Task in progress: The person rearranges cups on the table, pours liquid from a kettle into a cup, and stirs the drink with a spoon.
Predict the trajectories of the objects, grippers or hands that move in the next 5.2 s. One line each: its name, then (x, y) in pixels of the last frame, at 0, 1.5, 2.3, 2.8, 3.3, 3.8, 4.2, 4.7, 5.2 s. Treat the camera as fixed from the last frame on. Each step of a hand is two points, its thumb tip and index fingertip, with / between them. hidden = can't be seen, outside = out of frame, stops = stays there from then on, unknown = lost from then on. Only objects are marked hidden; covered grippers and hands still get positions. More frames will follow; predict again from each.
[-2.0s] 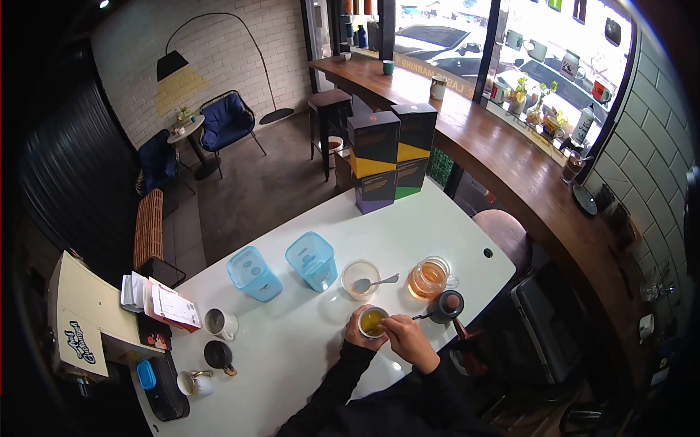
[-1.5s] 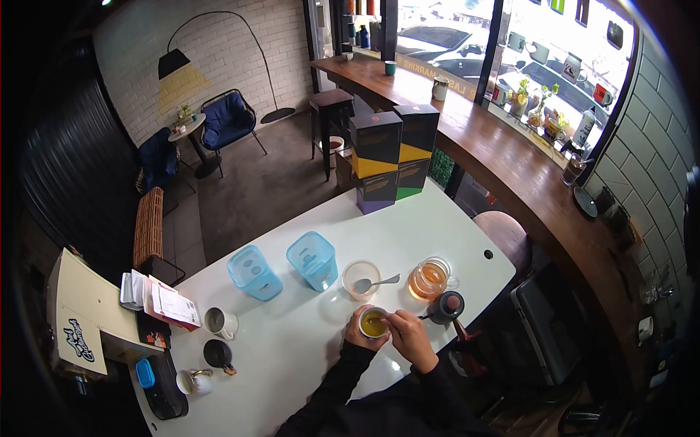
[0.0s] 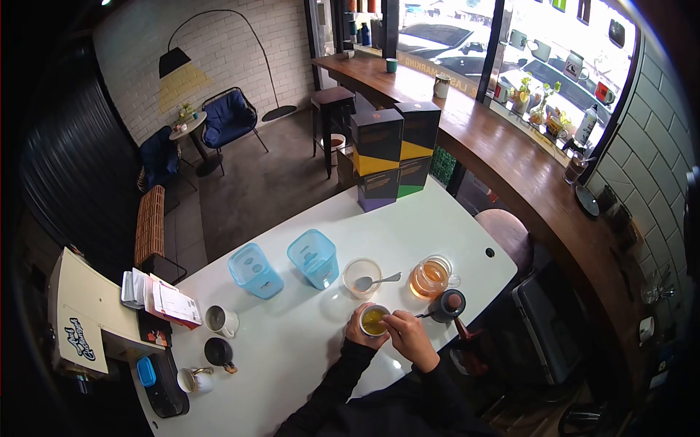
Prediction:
metal teaspoon: (380, 321) (379, 318) (382, 309) (385, 325) (394, 322) (445, 282) (448, 280) (455, 282) (443, 278)
right hand: (385, 320)/(386, 319) (386, 319)/(386, 315) (391, 312)/(391, 307) (390, 323)/(389, 319) (415, 311)/(412, 311) (473, 281)/(463, 280) (469, 279)/(463, 279) (476, 281)/(471, 283) (455, 276)/(456, 276)

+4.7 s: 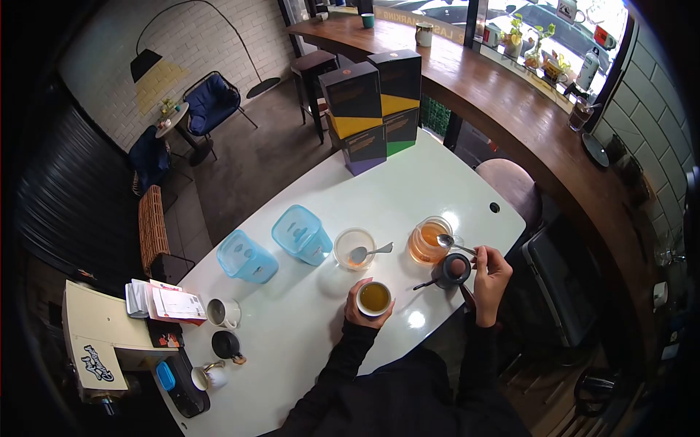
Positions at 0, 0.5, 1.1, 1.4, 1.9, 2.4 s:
metal teaspoon: (457, 246) (444, 241) (440, 240) stops
right hand: (480, 245)/(475, 247) (456, 240)/(457, 239) (451, 244)/(453, 237) (460, 259)/(470, 239) (452, 293)/(467, 255) (451, 295)/(461, 258)

